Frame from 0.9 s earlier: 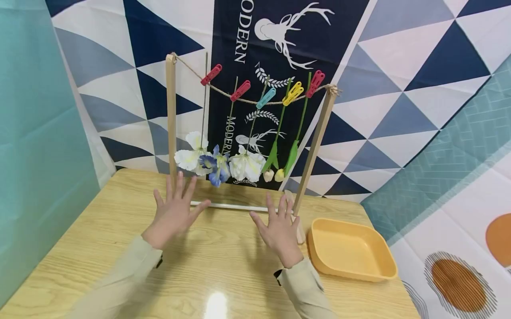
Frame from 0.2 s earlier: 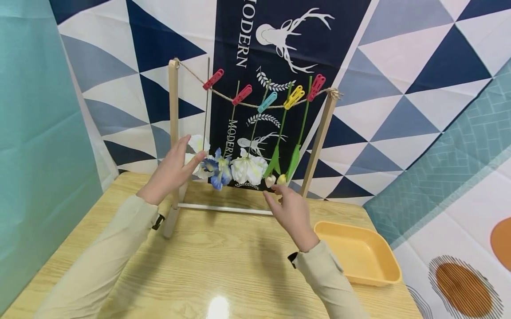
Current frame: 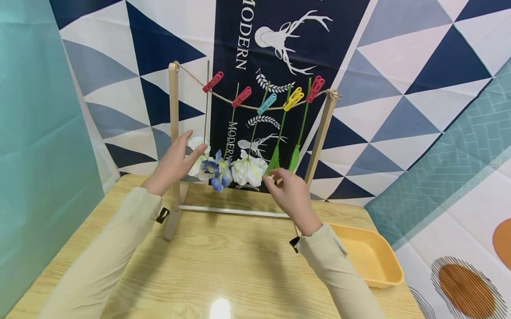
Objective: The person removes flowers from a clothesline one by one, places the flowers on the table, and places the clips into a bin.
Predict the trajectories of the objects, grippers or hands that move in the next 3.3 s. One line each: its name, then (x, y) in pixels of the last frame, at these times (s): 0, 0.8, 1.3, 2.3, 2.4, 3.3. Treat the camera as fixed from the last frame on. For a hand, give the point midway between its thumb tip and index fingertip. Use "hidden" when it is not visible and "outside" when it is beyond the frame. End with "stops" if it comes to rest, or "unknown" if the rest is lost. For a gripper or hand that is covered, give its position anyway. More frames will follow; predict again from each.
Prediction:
white iris flower: (200, 159) (200, 159) (195, 163) (193, 164) (193, 163) (188, 166)
red clothespin: (213, 82) (213, 82) (213, 82) (209, 85) (209, 85) (225, 67)
left hand: (206, 137) (211, 120) (215, 120) (214, 126) (214, 126) (209, 123)
right hand: (273, 176) (254, 112) (235, 84) (222, 76) (222, 76) (242, 59)

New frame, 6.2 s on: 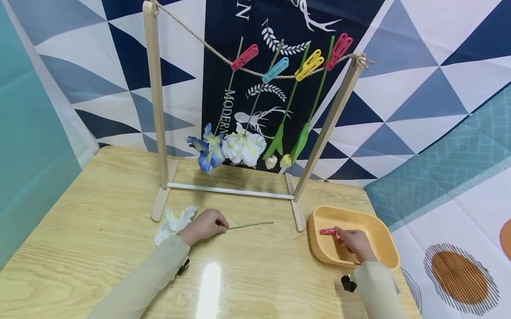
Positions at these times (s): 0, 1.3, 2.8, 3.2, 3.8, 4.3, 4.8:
white iris flower: (174, 225) (167, 250) stops
blue iris flower: (208, 148) (208, 148) (204, 151) (209, 150) (209, 152) (200, 156) (192, 162)
red clothespin: (245, 57) (245, 57) (244, 62) (241, 63) (244, 59) (252, 51) (261, 56)
left hand: (235, 230) (234, 141) (243, 80) (244, 79) (245, 79) (239, 83) (239, 94)
right hand: (343, 235) (326, 165) (260, 53) (260, 53) (263, 49) (272, 40) (282, 47)

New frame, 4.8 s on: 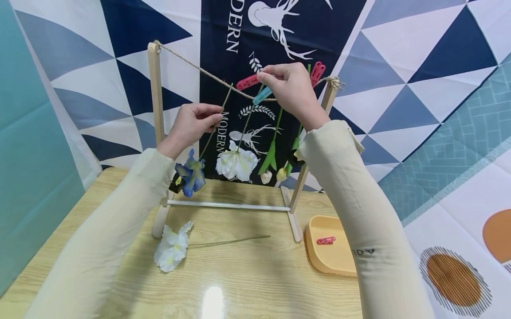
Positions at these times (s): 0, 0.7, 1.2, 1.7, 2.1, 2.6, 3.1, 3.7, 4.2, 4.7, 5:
blue iris flower: (190, 174) (179, 200) (174, 208) (179, 214) (183, 214) (181, 214) (186, 217) stops
red clothespin: (248, 82) (294, 147) (321, 208) (320, 236) stops
left hand: (231, 114) (241, 175) (247, 211) (248, 225) (247, 225) (245, 228) (246, 223) (241, 175) (244, 138) (252, 140) (250, 143)
right hand: (265, 74) (313, 143) (337, 205) (334, 235) (332, 234) (332, 235) (332, 227) (330, 193) (304, 140) (277, 85) (278, 85)

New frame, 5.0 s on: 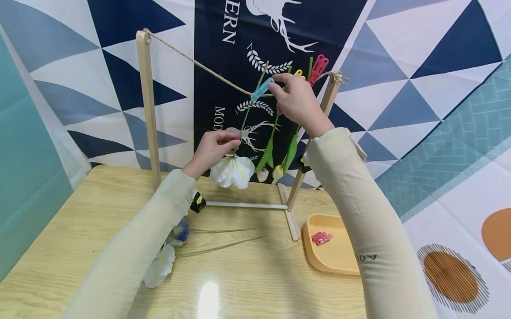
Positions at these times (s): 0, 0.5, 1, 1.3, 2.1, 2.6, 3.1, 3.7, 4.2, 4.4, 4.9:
white iris flower: (233, 169) (228, 170) (224, 170) (218, 170) (198, 174) (185, 189) (181, 215) (187, 221) stops
light blue clothespin: (262, 90) (260, 93) (261, 91) (265, 83) (272, 69) (307, 89) (330, 160) (335, 234) (327, 246) stops
left hand: (248, 140) (244, 141) (241, 141) (235, 140) (218, 145) (218, 163) (220, 195) (222, 215) (219, 212) (215, 211) (213, 207)
right hand: (277, 79) (277, 85) (278, 82) (282, 75) (291, 65) (324, 87) (349, 158) (350, 233) (341, 247) (341, 249) (344, 241)

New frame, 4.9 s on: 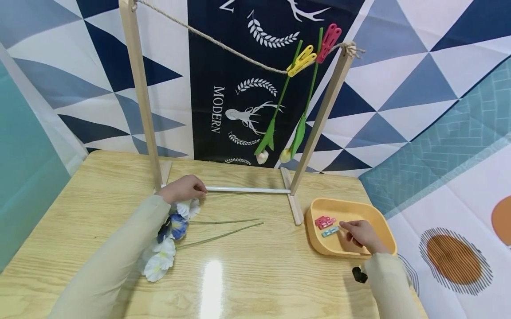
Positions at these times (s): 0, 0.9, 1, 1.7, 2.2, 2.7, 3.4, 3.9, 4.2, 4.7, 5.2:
pale pink tulip: (268, 136) (268, 136) (268, 136) (268, 136) (268, 136) (268, 136) (275, 140) (266, 142) (277, 147) (258, 145) (223, 157)
yellow clothespin: (301, 60) (301, 60) (301, 60) (301, 60) (301, 60) (302, 62) (301, 63) (302, 66) (303, 66) (297, 53) (304, 79)
left hand: (214, 195) (230, 183) (234, 182) (246, 180) (267, 132) (286, 120) (289, 120) (286, 112) (294, 112) (279, 111) (255, 131)
right hand: (348, 228) (347, 181) (344, 177) (309, 169) (322, 69) (315, 51) (316, 53) (317, 56) (317, 58) (316, 47) (327, 74)

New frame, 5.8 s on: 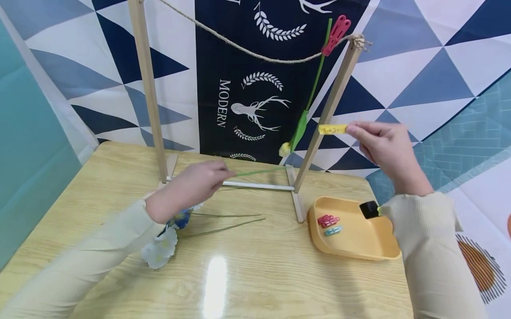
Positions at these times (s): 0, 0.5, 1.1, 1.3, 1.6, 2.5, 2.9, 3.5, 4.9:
pale pink tulip: (224, 178) (180, 214) (181, 215) (181, 216) (181, 217) (178, 216) (204, 226) stops
yellow clothespin: (333, 129) (332, 186) (334, 215) (331, 218) (333, 219) (333, 224) stops
red clothespin: (336, 35) (336, 35) (336, 35) (336, 35) (336, 35) (336, 35) (336, 35) (336, 35) (333, 45)
left hand: (237, 178) (222, 211) (222, 215) (222, 216) (224, 218) (229, 218) (250, 193) (288, 125) (327, 94)
right hand: (354, 128) (351, 186) (350, 215) (348, 218) (348, 220) (358, 204) (362, 167) (375, 65) (348, 25)

